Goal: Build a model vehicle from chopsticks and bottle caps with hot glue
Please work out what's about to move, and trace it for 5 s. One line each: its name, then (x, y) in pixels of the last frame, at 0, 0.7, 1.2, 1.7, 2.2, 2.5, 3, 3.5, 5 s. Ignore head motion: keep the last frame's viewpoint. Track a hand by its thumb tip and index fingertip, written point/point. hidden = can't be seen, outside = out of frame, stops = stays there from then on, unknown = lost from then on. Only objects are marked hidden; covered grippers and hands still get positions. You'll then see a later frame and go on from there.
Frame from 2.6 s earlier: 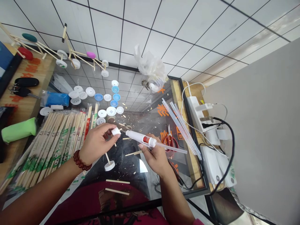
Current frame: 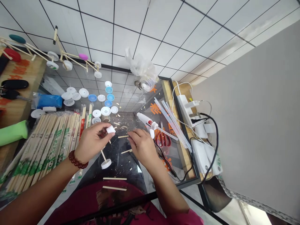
short chopstick piece: (123, 137) (120, 131) stops
right hand: (129, 138)/(126, 135) (124, 134)/(122, 135) (123, 135)/(121, 136) (122, 134)/(121, 135) (121, 134)/(121, 134) (121, 134)/(121, 135) (122, 133)/(121, 134) (121, 134)/(120, 135) (124, 139)/(121, 132)

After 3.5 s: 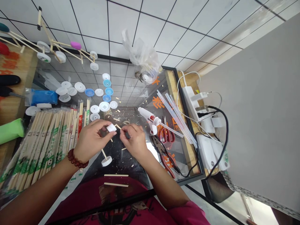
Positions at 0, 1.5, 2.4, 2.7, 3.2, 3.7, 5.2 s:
left hand: (115, 131)/(112, 125) (112, 127)/(110, 123) (109, 125)/(109, 121) (114, 130)/(110, 122) (113, 129)/(111, 124) (113, 129)/(111, 123) (82, 136)/(81, 126)
right hand: (122, 130)/(121, 132) (124, 135)/(122, 129) (124, 138)/(123, 129) (111, 141)/(122, 124) (114, 141)/(121, 127) (121, 137)/(121, 129) (132, 140)/(127, 134)

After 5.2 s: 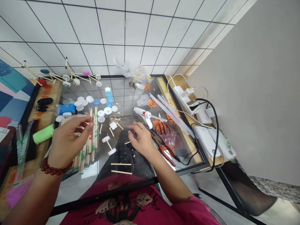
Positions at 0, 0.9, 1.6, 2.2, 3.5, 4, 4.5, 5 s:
white hot glue gun: (142, 113) (142, 113) (142, 113) (142, 113) (140, 123) (125, 145) (122, 146) (122, 146)
left hand: (93, 125)/(92, 120) (99, 153)/(103, 149) (108, 157)/(107, 152) (110, 155)/(109, 148) (105, 155)/(108, 153) stops
right hand: (130, 132)/(126, 128) (130, 153)/(128, 155) (123, 157)/(122, 156) (131, 157)/(130, 157) (139, 130)/(139, 125) (129, 150)/(126, 147) (127, 151)/(124, 147) (126, 150)/(124, 147)

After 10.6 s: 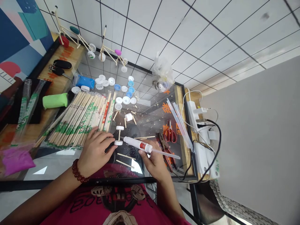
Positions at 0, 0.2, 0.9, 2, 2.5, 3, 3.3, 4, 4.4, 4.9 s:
white hot glue gun: (138, 144) (137, 145) (155, 146) (177, 144) (162, 109) stops
medium-length chopstick piece: (126, 156) (126, 156) (126, 156) (126, 156) (126, 156) (126, 156) (127, 156) (143, 143) (138, 141) (129, 144)
left hand: (115, 142)/(115, 142) (115, 142)/(115, 142) (115, 142)/(116, 142) (115, 142)/(115, 142) (115, 142)/(115, 142) (115, 142)/(116, 142) (115, 143)/(117, 142) (115, 143)/(117, 142) (116, 144)/(118, 142) (115, 147)/(120, 149)
right hand: (140, 149)/(138, 144) (140, 150)/(137, 145) (153, 152)/(149, 144) (166, 148)/(170, 138) (158, 114)/(158, 110) (158, 123)/(164, 117) (132, 159)/(132, 156) (142, 146)/(141, 138) (136, 142)/(136, 141) (127, 145)/(129, 144)

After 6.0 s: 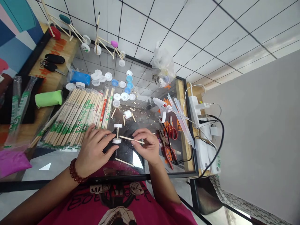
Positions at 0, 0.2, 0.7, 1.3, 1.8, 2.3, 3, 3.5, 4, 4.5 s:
medium-length chopstick piece: (131, 139) (143, 141) (132, 131) (129, 129) (129, 130) (135, 130) (131, 131) stops
right hand: (132, 140)/(135, 142) (140, 140)/(145, 142) (133, 129)/(130, 129) (128, 128)/(126, 129) (128, 129)/(126, 130) (136, 129)/(133, 129) (133, 133)/(131, 132) (130, 129)/(128, 130) stops

